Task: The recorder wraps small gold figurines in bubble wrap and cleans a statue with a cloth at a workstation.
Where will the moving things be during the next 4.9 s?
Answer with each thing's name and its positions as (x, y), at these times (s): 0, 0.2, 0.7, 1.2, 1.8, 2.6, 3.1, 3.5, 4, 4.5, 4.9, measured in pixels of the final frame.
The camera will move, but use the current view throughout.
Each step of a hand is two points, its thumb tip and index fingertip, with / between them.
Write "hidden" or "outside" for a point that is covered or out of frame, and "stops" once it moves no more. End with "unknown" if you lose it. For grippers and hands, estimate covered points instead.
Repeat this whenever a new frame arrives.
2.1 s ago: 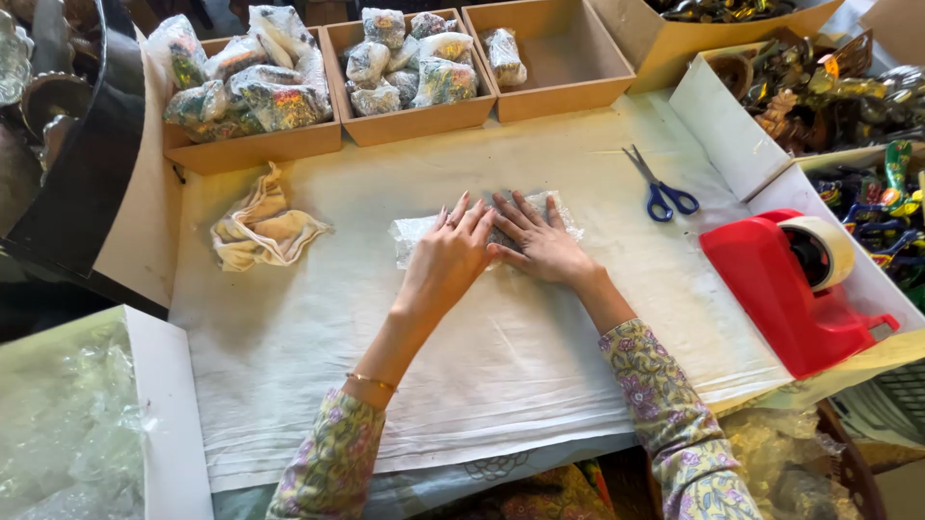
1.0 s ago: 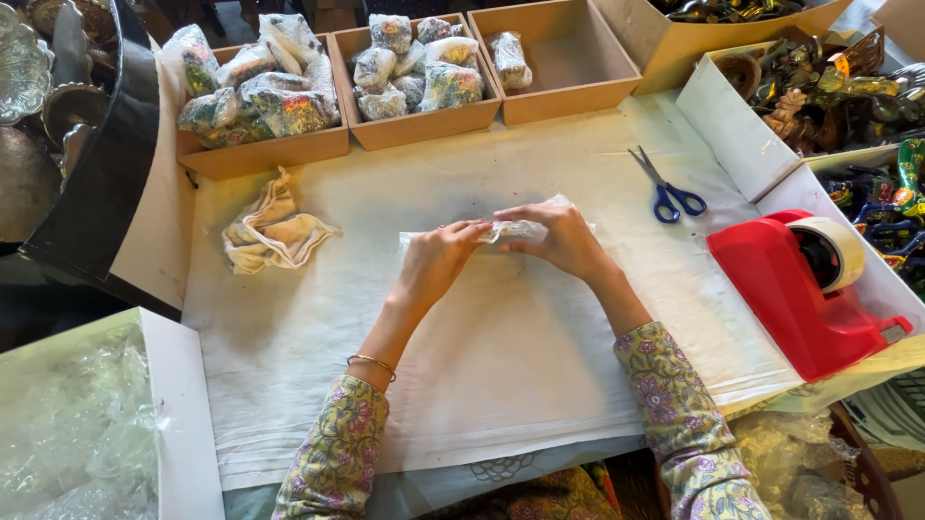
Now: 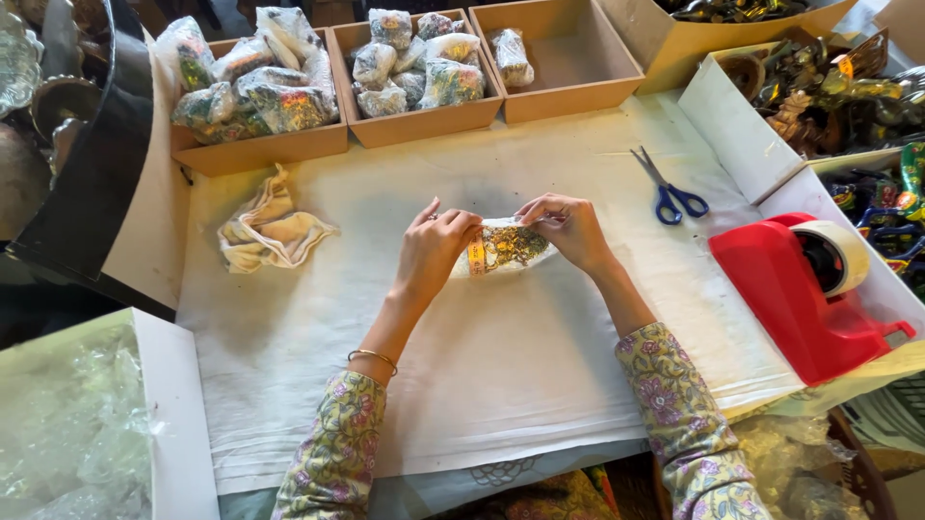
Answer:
gold figurine in bubble wrap: (499, 247) (499, 248) (507, 247) (508, 247) (509, 248) (502, 251) (508, 251) (505, 252) (511, 253) stops
left hand: (479, 232)/(475, 223) (464, 238)/(470, 226) (460, 244)/(464, 237) (461, 241)/(464, 235) (463, 241)/(465, 235) (462, 246)/(465, 240) (466, 246)/(466, 241) (458, 247)/(461, 244) (466, 248)/(465, 247) stops
right hand: (528, 224)/(523, 223) (535, 230)/(526, 223) (600, 181)/(610, 161) (596, 187)/(617, 176) (589, 239)/(593, 240) (513, 241)/(523, 238) (611, 182)/(622, 190) (514, 186)/(513, 171) (94, 450)/(46, 465) (68, 444)/(56, 434) outside

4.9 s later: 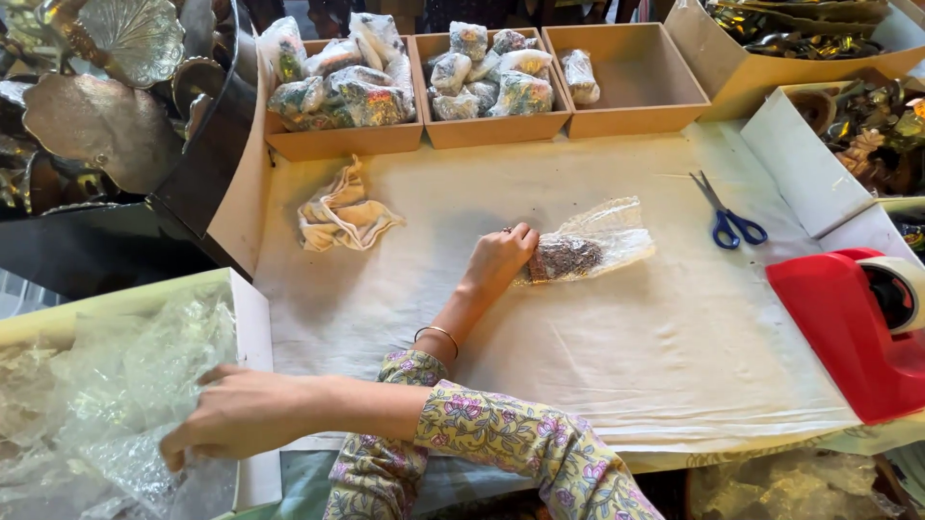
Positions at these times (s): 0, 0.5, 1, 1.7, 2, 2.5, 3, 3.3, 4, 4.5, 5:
gold figurine in bubble wrap: (571, 254) (571, 256) (570, 258) (571, 257) (569, 256) (570, 256) (569, 255) (568, 257) (568, 255) (552, 255) (560, 255)
right hand: (199, 451)/(174, 470) (179, 465)/(139, 470) (191, 488)/(179, 493) (219, 506)/(199, 498) (238, 499)/(225, 489) (277, 458)/(229, 466) (260, 464)/(229, 470) (282, 454)/(239, 466) (338, 344)/(332, 338) (568, 239)/(553, 225) (591, 241)/(590, 238)

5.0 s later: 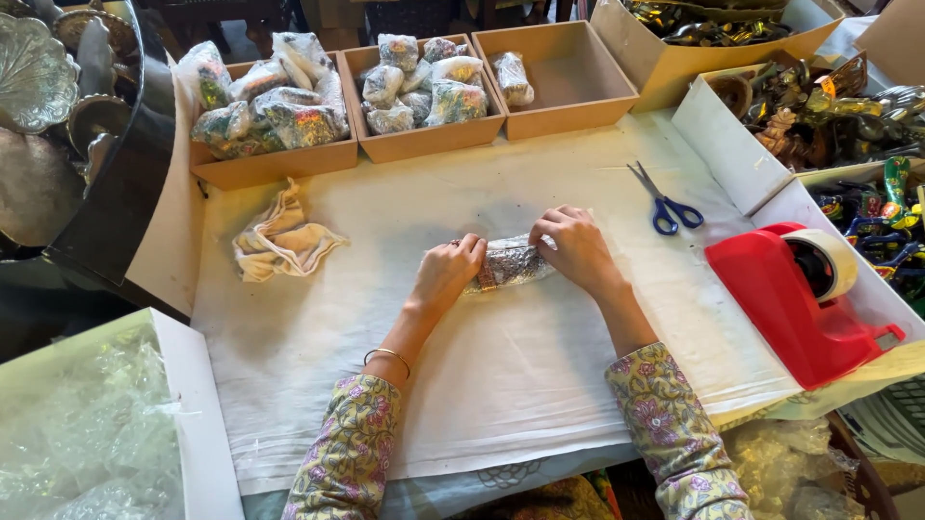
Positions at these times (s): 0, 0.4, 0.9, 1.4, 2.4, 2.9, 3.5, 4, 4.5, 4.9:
gold figurine in bubble wrap: (510, 261) (514, 259) (510, 252) (498, 237) stops
left hand: (470, 254)/(477, 243) (473, 256)/(476, 248) (504, 284)/(481, 246) (492, 262)/(471, 226) stops
right hand: (538, 245)/(536, 242) (546, 247)/(542, 242) (498, 273)/(501, 223) (507, 257)/(504, 219) (474, 291)/(485, 226) (561, 239)/(599, 204) (544, 247)/(563, 205) (888, 243)/(897, 229) (869, 306)/(885, 305) (872, 310)/(874, 308)

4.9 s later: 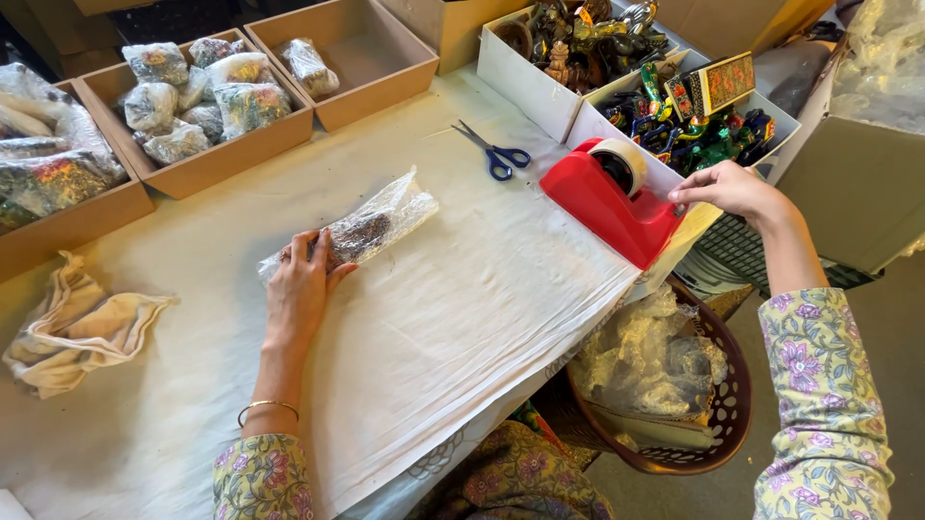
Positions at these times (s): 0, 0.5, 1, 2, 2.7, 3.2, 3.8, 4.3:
strip of clear tape: (659, 191) (665, 177) (688, 211) (701, 275) (365, 208) (353, 224) hidden hidden
right hand: (673, 199)/(674, 197) (682, 177)/(682, 179) (707, 204)/(723, 194) (712, 270)/(727, 263) (361, 203)/(371, 184) (349, 220)/(361, 204) (381, 206)/(361, 184) (409, 203)/(386, 200)

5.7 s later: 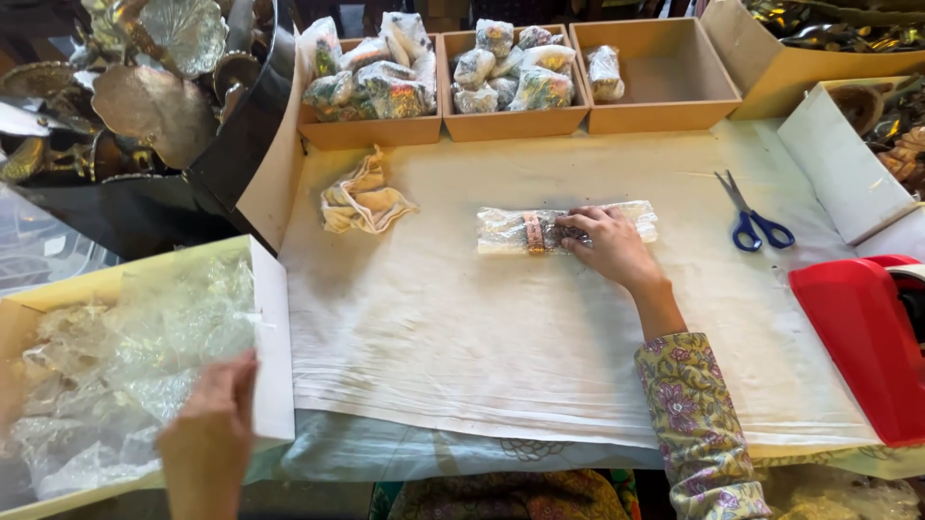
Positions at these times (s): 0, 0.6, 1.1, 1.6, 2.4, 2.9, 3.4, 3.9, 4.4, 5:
gold figurine in bubble wrap: (558, 230) (562, 228) (560, 227) (561, 228) (565, 227) (563, 232) (568, 229) (570, 226) (574, 206) (598, 209)
white cardboard box of bubble wrap pieces: (142, 376) (141, 352) (143, 353) (149, 375) (132, 364) (181, 353) (245, 292) stops
left hand: (234, 369)/(221, 352) (221, 395)/(216, 410) (277, 368)/(207, 332) (229, 418)/(186, 393) (214, 341)/(160, 375) (301, 354)/(183, 340) (545, 243)/(537, 189) (558, 251)/(533, 201) (546, 228)/(535, 219) (577, 262)/(580, 246)
right hand: (563, 244)/(560, 220) (565, 241)/(560, 216) (565, 241)/(561, 216) (565, 241)/(561, 216) (571, 241)/(567, 216) (569, 245)/(565, 221) (571, 245)/(567, 220) (568, 267)/(564, 214) (590, 205)/(620, 159) (605, 187)/(588, 182)

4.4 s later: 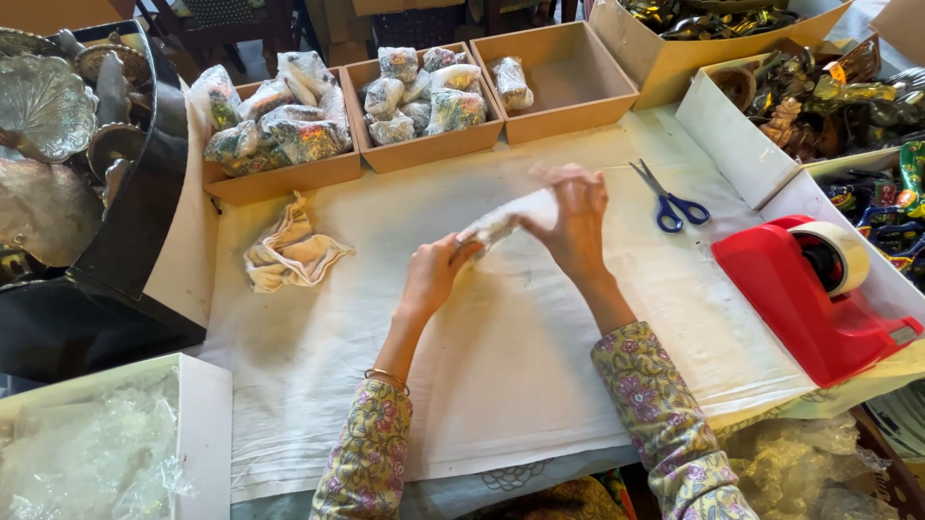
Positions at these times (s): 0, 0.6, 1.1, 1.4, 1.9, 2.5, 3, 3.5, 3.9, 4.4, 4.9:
gold figurine in bubble wrap: (503, 221) (526, 221) (492, 247) (476, 265) (490, 276) (485, 257) (490, 246) (490, 246) (487, 259) (493, 264) (496, 269)
left hand: (480, 247)/(468, 238) (516, 278)/(517, 260) (459, 229)/(461, 204) (485, 230)/(496, 229) (485, 248)/(500, 233) (467, 210)/(465, 198) (474, 216)/(451, 185) (487, 219)/(488, 217) (478, 221)/(478, 202) (495, 231)/(478, 186) (479, 239)/(474, 176)
right hand: (518, 218)/(537, 170) (529, 199)/(512, 195) (486, 246)/(471, 232) (469, 274)/(457, 260) (482, 271)/(475, 258) (489, 235)/(478, 226) (507, 216)/(487, 219) (500, 218)/(512, 200) (500, 229)/(484, 219) (506, 225)/(492, 215) (502, 225)/(502, 190)

